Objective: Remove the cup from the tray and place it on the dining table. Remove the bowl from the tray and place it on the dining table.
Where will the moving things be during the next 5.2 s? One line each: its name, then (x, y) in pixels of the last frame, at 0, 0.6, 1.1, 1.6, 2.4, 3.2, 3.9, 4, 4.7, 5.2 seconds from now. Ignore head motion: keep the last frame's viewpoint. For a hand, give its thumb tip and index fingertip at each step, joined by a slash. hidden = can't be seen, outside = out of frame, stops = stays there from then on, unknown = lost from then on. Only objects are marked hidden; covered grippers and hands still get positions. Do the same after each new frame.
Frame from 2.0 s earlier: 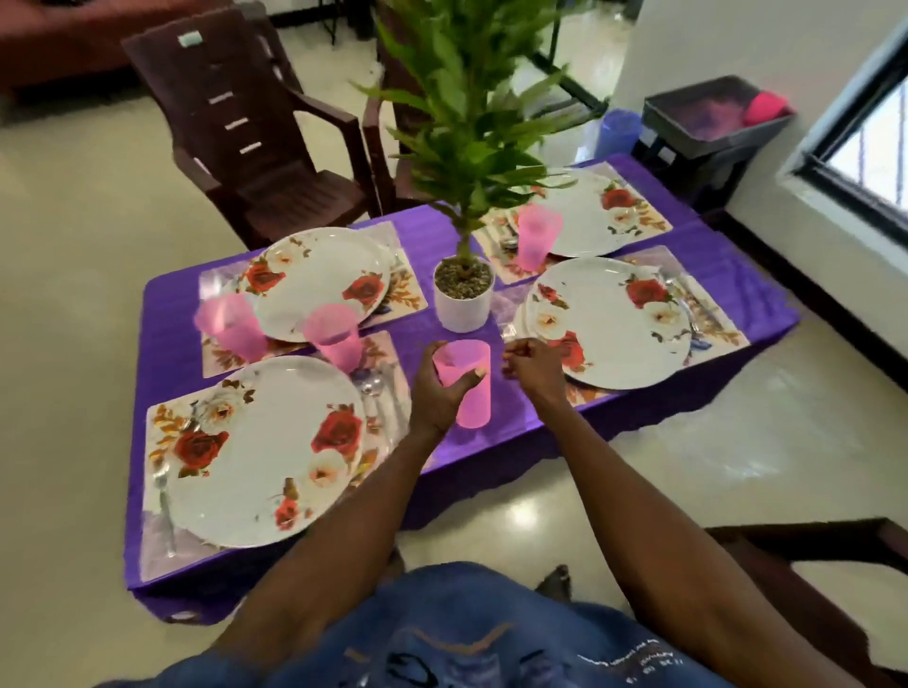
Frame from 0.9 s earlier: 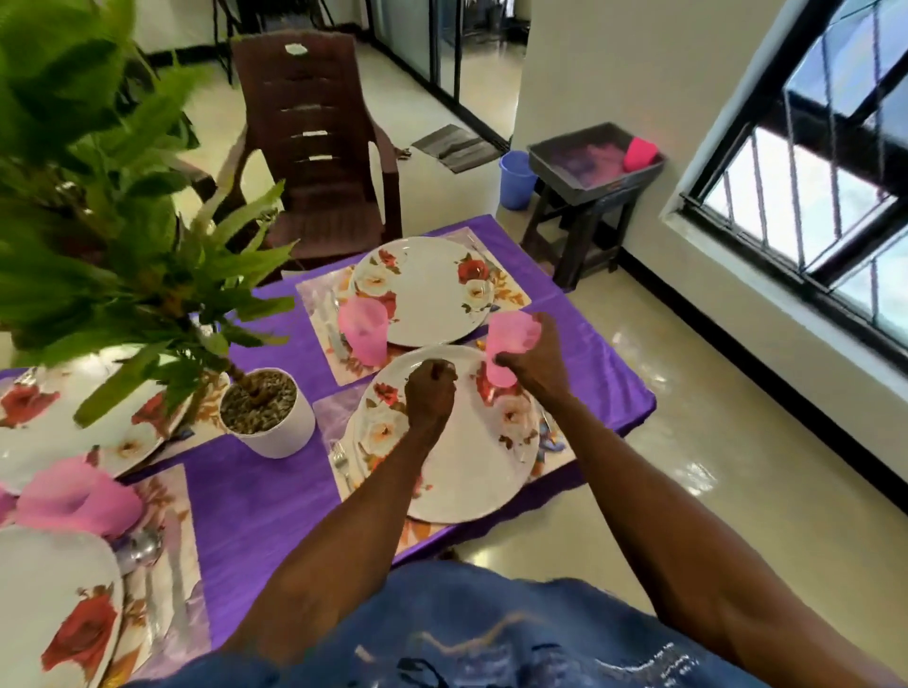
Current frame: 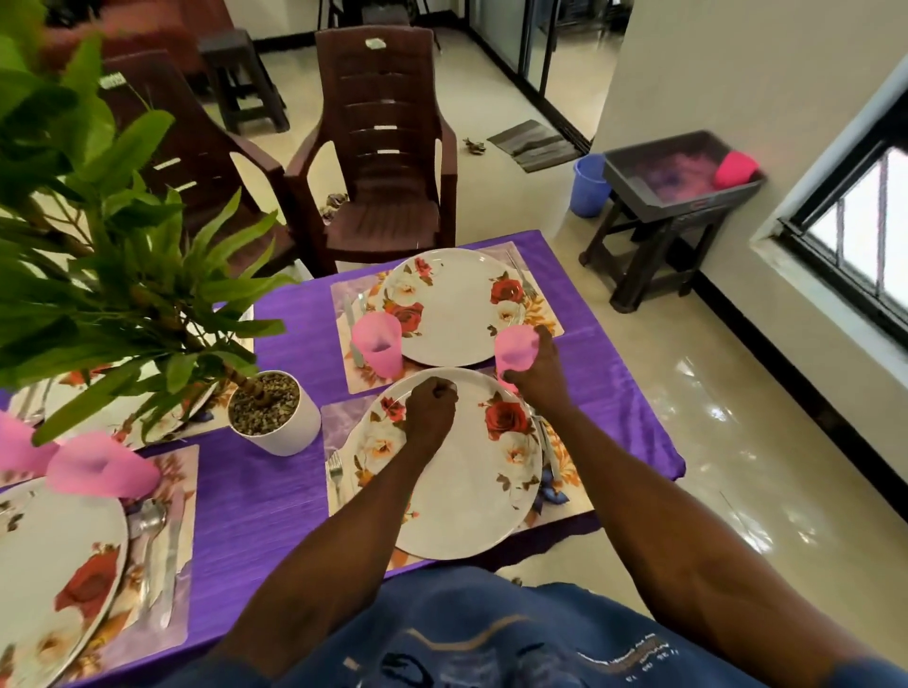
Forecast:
bright pink bowl: (735, 169) (735, 169) (735, 169) (735, 169) (735, 169) (735, 169) (735, 169) (735, 169) (729, 167) (739, 119)
left hand: (453, 391)/(457, 396) (483, 393)/(484, 408) (597, 406)/(594, 421) (763, 393)/(758, 399) (762, 335)/(750, 326) (747, 194)/(735, 192) (747, 148)/(734, 156) (742, 149)/(722, 160) (724, 164)/(714, 171) (744, 128)/(728, 134)
right hand: (493, 375)/(537, 333) (542, 400)/(550, 385) (641, 436)/(635, 430) (794, 432)/(784, 420) (823, 353)/(815, 353) (798, 190)/(794, 193) (787, 145)/(789, 147) (778, 145)/(781, 147) (764, 143)/(767, 146) (765, 94)/(749, 126)

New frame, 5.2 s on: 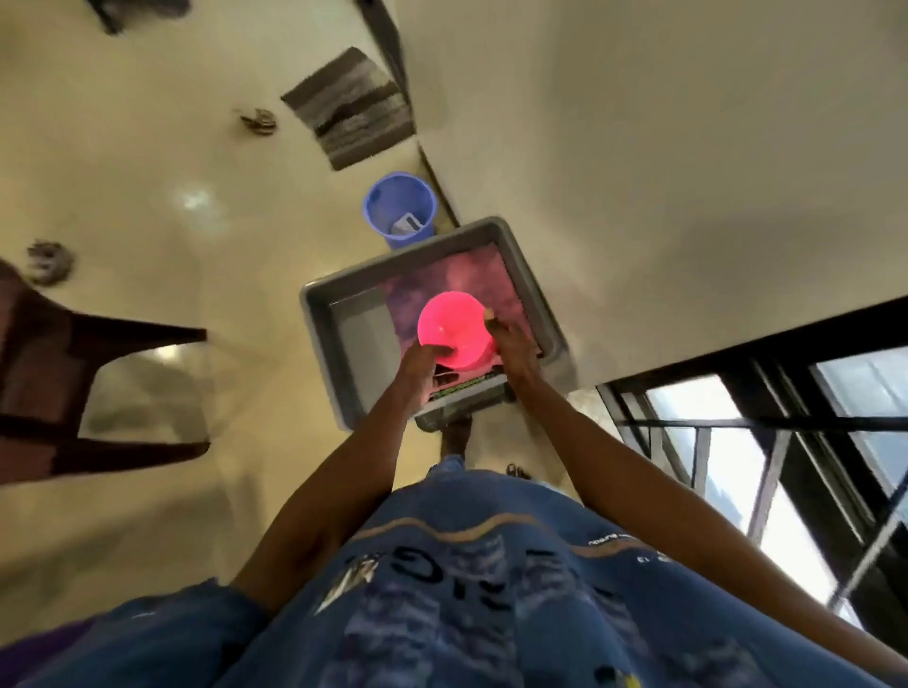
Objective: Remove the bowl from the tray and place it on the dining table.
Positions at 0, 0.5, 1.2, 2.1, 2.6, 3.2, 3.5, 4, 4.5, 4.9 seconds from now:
bright pink bowl: (455, 329) (406, 433) (77, 661) outside outside outside outside outside outside outside
left hand: (459, 357)/(450, 340) (370, 449)/(388, 423) outside/(76, 640) outside outside outside outside outside outside outside
right hand: (478, 314)/(484, 331) (420, 423)/(423, 405) (78, 656)/(97, 618) outside outside outside outside outside outside outside

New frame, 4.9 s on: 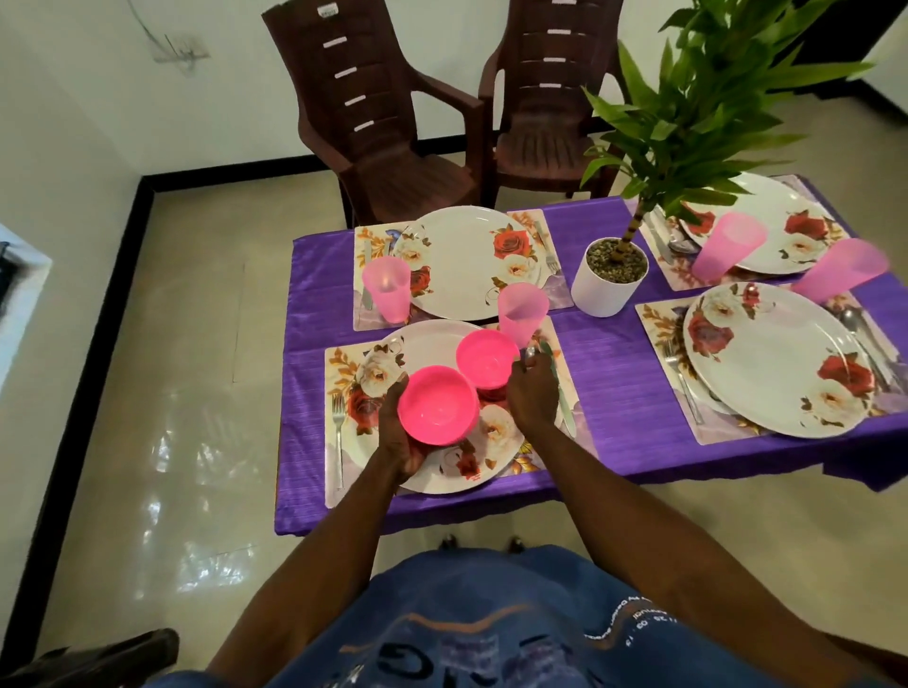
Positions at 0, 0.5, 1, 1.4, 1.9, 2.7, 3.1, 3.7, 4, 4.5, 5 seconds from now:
bright pink bowl: (438, 404) (573, 400) (760, 393) (808, 361) (844, 315) (812, 312) stops
bright pink bowl: hidden hidden hidden hidden (773, 314) (785, 321) (826, 331) outside outside outside outside
left hand: (417, 378)/(433, 383) (558, 367)/(571, 378) (760, 369)/(759, 382) (812, 339)/(781, 353) (752, 308)/(726, 310) (765, 315)/(733, 316) (796, 320)/(783, 317) outside outside outside outside
right hand: (520, 358)/(529, 352) (632, 356)/(625, 382) (801, 389)/(821, 395) (867, 357)/(852, 363) (894, 332)/(880, 328) (855, 328)/(854, 315) (877, 310)/(868, 315) outside outside outside outside

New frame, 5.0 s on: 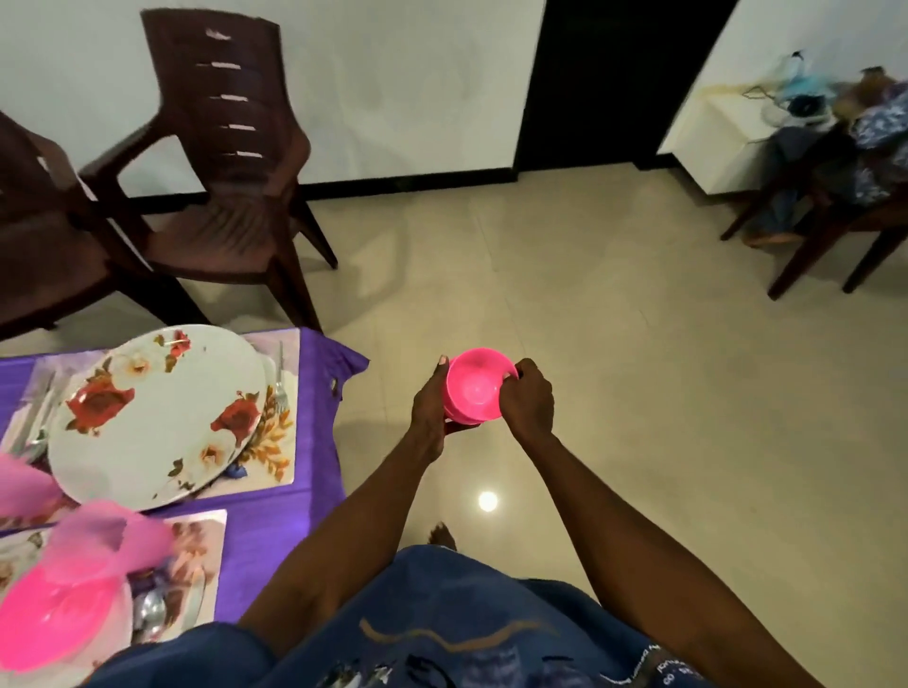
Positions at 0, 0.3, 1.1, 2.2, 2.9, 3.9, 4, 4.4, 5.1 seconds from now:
bright pink bowl: (481, 383) (423, 274) (267, 195) (67, 390) (79, 441) stops
bright pink bowl: (458, 413) (393, 304) (244, 255) (148, 410) (191, 396) (62, 374) (33, 376) outside outside
left hand: (448, 358)/(460, 373) (379, 285)/(383, 296) (244, 260)/(246, 273) (157, 383)/(177, 406) (196, 369)/(220, 392) (59, 369)/(68, 391) (25, 367)/(41, 393) outside outside
right hand: (514, 380)/(510, 379) (449, 276)/(446, 275) (287, 183)/(282, 186) (57, 347)/(43, 375) (76, 391)/(78, 420) outside/(14, 355) outside outside outside

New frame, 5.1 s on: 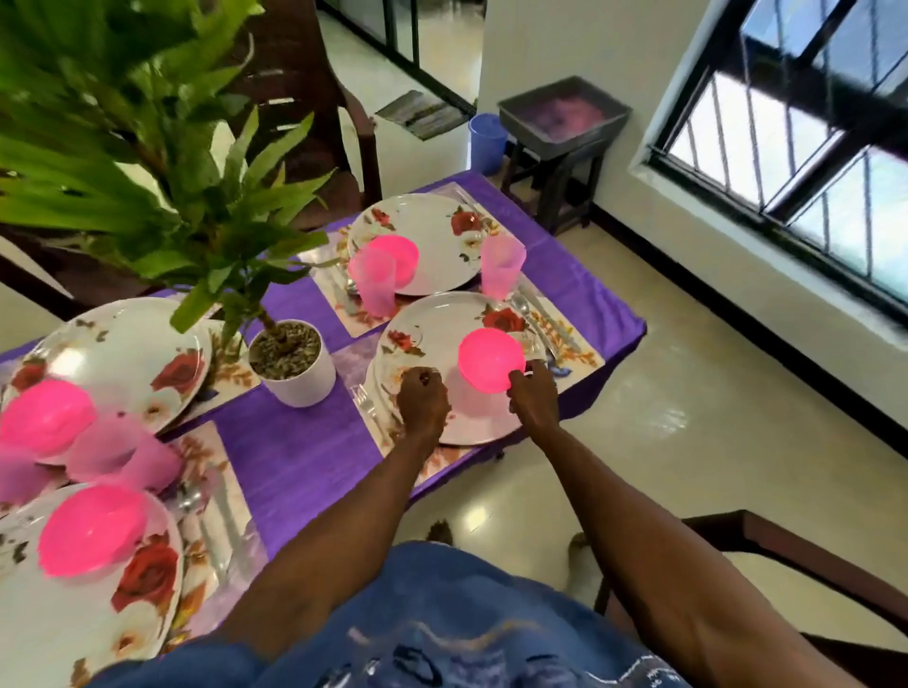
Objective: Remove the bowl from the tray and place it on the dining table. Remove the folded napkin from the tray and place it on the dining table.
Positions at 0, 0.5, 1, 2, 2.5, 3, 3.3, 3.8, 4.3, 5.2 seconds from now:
bright pink bowl: (491, 360) (488, 323) (486, 317) (484, 310) (484, 310) (484, 310) (484, 310) (484, 310) hidden hidden
left hand: (433, 374)/(442, 382) (447, 346)/(451, 352) (451, 348)/(455, 352) (456, 338)/(461, 346) (513, 327)/(516, 334) (587, 270)/(587, 275) (663, 250)/(660, 255) (696, 246)/(691, 252) (633, 170)/(626, 173) (546, 72)/(541, 72)
right hand: (514, 375)/(518, 366) (510, 332)/(510, 321) (513, 319)/(505, 317) (521, 313)/(518, 317) (550, 328)/(548, 329) (618, 265)/(611, 269) (698, 254)/(690, 258) (742, 246)/(736, 249) (682, 163)/(677, 165) (581, 66)/(580, 67)

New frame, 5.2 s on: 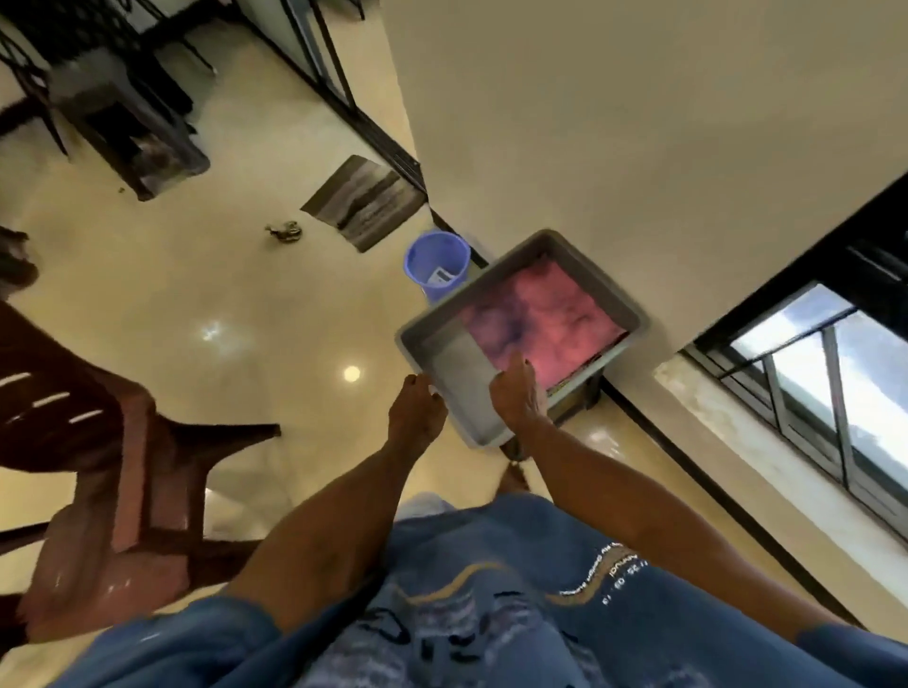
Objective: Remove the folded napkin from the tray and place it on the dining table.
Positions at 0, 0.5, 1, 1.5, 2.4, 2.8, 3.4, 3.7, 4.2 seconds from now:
pink napkin with dark stains: (541, 322) (541, 322) (541, 322) (541, 322) (513, 288) (551, 247) (553, 216) (571, 230) (554, 315)
left hand: (434, 396)/(431, 380) (468, 337)/(475, 325) (455, 327)/(465, 327) (477, 350)/(494, 346) (536, 225)/(541, 230) (536, 153)/(539, 160) (513, 106)/(530, 114) (494, 125)/(519, 115) (519, 249)/(565, 209)
right hand: (506, 383)/(510, 365) (524, 355)/(532, 352) (506, 368)/(515, 365) (501, 385)/(508, 373) (544, 253)/(551, 273) (563, 225)/(565, 226) (596, 208)/(587, 196) (632, 218)/(633, 225) (554, 213)/(551, 210)

